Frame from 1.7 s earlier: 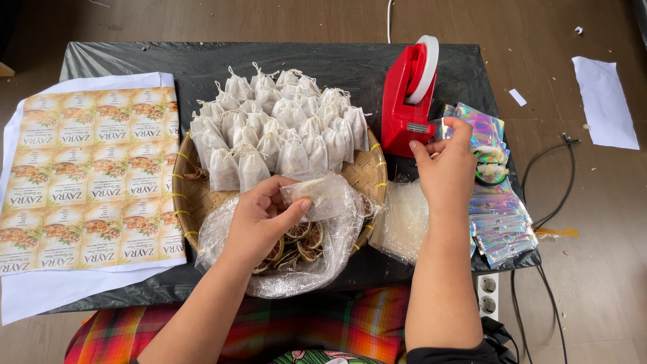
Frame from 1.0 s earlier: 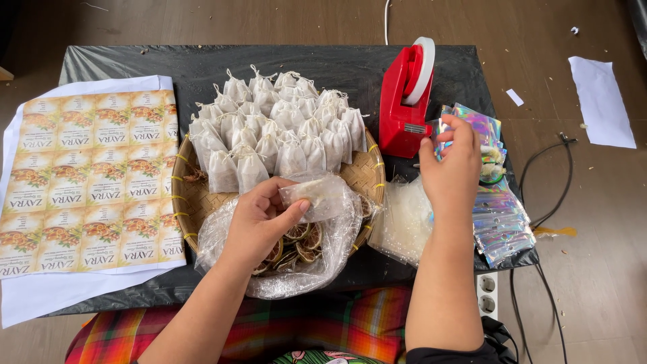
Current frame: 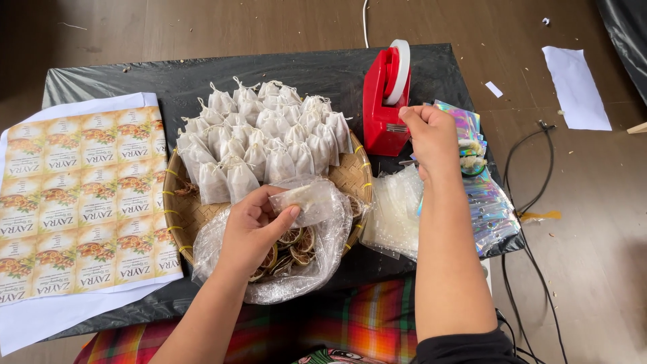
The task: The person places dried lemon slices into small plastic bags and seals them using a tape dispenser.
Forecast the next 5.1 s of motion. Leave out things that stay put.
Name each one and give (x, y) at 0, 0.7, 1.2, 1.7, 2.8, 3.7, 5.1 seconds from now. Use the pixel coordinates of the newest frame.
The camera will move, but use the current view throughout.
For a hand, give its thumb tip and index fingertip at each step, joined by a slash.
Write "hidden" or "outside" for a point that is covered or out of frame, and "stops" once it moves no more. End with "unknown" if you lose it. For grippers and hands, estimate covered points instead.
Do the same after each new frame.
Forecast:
left hand: (294, 211)/(291, 202) (293, 210)/(290, 202) (294, 211)/(291, 203) (293, 213)/(290, 204) (298, 212)/(296, 200) (290, 207)/(292, 182) (290, 206)/(295, 183)
right hand: (403, 111)/(400, 116) (400, 136)/(397, 139) (396, 144)/(394, 146) (397, 144)/(398, 149) (343, 191)/(343, 191) (311, 205)/(314, 211) (324, 212)/(319, 206)

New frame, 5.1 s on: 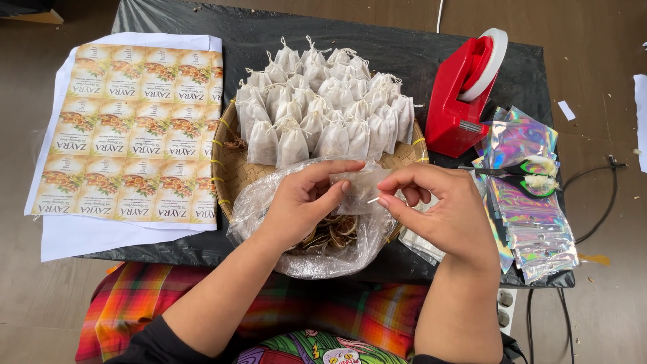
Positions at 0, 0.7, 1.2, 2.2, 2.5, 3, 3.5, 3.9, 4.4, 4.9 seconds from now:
right hand: (385, 200)/(383, 191) (377, 200)/(365, 199) (375, 203)/(368, 202) (374, 199)/(367, 200) (372, 200)/(368, 199) (368, 196)/(366, 197) (379, 205)/(378, 194) (384, 199)/(382, 191) (388, 193)/(391, 186) (378, 202)/(380, 195)

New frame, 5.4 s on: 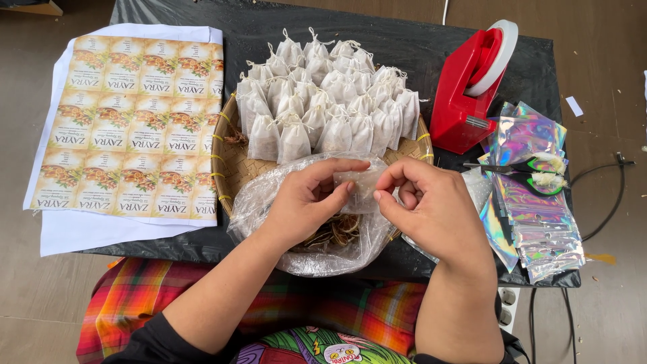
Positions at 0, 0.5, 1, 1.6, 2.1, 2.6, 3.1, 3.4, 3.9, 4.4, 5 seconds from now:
small clear bag with a dried lemon slice: (361, 189) (361, 190) (361, 190) (360, 191) (359, 190) (359, 189) (361, 189) (363, 187) (360, 183) (356, 164) (351, 150)
left hand: (352, 183)/(363, 163) (353, 184)/(366, 164) (353, 184)/(364, 164) (352, 184)/(364, 165) (354, 182)/(366, 163) (351, 183)/(363, 164) (350, 185)/(361, 163) (347, 184)/(360, 163) (342, 179)/(354, 157) (334, 176)/(340, 148) (325, 192)/(324, 135)
right hand: (381, 198)/(382, 194) (381, 196)/(382, 192) (381, 195)/(381, 193) (380, 198)/(381, 193) (370, 196)/(377, 188) (364, 197)/(376, 185) (382, 193)/(385, 182) (386, 188)/(397, 174) (381, 182)/(392, 161) (377, 172)/(360, 173) (348, 178)/(362, 144)

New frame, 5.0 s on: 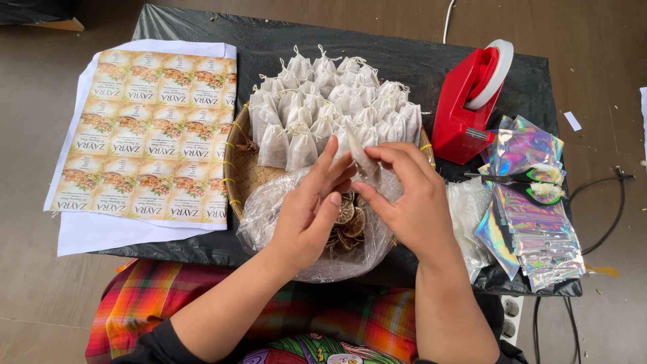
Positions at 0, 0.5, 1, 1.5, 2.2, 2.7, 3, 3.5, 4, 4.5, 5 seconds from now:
small clear bag with a dried lemon slice: (358, 157) (351, 169) (349, 166) (352, 165) (355, 176) (426, 147) (410, 157) stops
left hand: (333, 195)/(333, 142) (343, 190)/(327, 149) (331, 175)/(322, 158) (329, 170)/(323, 165) (330, 181)/(326, 177) (336, 188)/(338, 185) (336, 185)/(342, 183) (336, 187)/(341, 180) (336, 189)/(340, 182) (359, 201)/(358, 191) (466, 263)/(471, 252)
right hand: (355, 183)/(368, 151) (363, 182)/(362, 168) (359, 182)/(367, 171) (359, 182)/(362, 161) (364, 188)/(368, 152) (433, 156)/(447, 126) (420, 164)/(427, 137) (419, 164)/(429, 140) (441, 169)/(438, 146) (476, 197)/(487, 190) (507, 211)/(509, 188)

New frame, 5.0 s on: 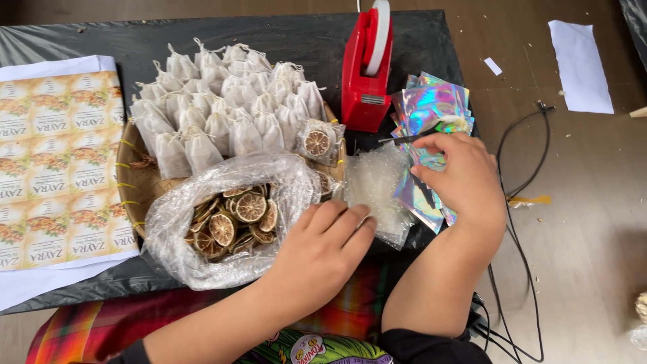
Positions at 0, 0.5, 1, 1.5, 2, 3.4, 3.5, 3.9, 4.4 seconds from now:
empty clear bag with white dots: hidden hidden (384, 185) (352, 193) (268, 194) (223, 191) (226, 187) (225, 183) (220, 188)
left hand: (362, 234)/(368, 222) (384, 189)/(394, 166) (368, 190)/(373, 190) (319, 199)/(322, 187) (230, 205)/(232, 179) (231, 227)/(188, 167) (229, 217)/(196, 171) (230, 208)/(214, 181) (226, 203)/(205, 174)
right hand: (416, 170)/(415, 148) (409, 187)/(417, 143) (413, 186)/(421, 139) (420, 136)/(401, 125) (368, 158)/(366, 154) (257, 170)/(271, 170) (255, 174)/(264, 173) (240, 192)/(243, 178) (240, 183)/(243, 190)

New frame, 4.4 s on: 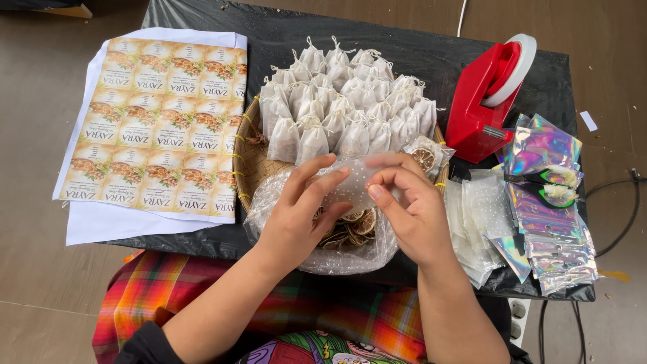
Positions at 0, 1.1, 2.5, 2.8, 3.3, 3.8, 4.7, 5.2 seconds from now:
empty clear bag with white dots: (350, 184) (354, 186) (351, 201) (346, 202) (345, 203) (340, 207) (355, 190) (354, 192)
left hand: (346, 198)/(346, 168) (360, 213)/(351, 166) (356, 228)/(357, 177) (346, 223)/(350, 177) (336, 224)/(344, 184) (319, 210)/(340, 197) (360, 230)/(346, 169) (355, 211)/(344, 171)
right hand: (371, 184)/(369, 191) (380, 192)/(359, 179) (359, 217)/(346, 209) (361, 217)/(353, 208) (361, 218)/(362, 212) (353, 222)/(349, 218) (374, 205)/(364, 178) (370, 207)/(361, 181)

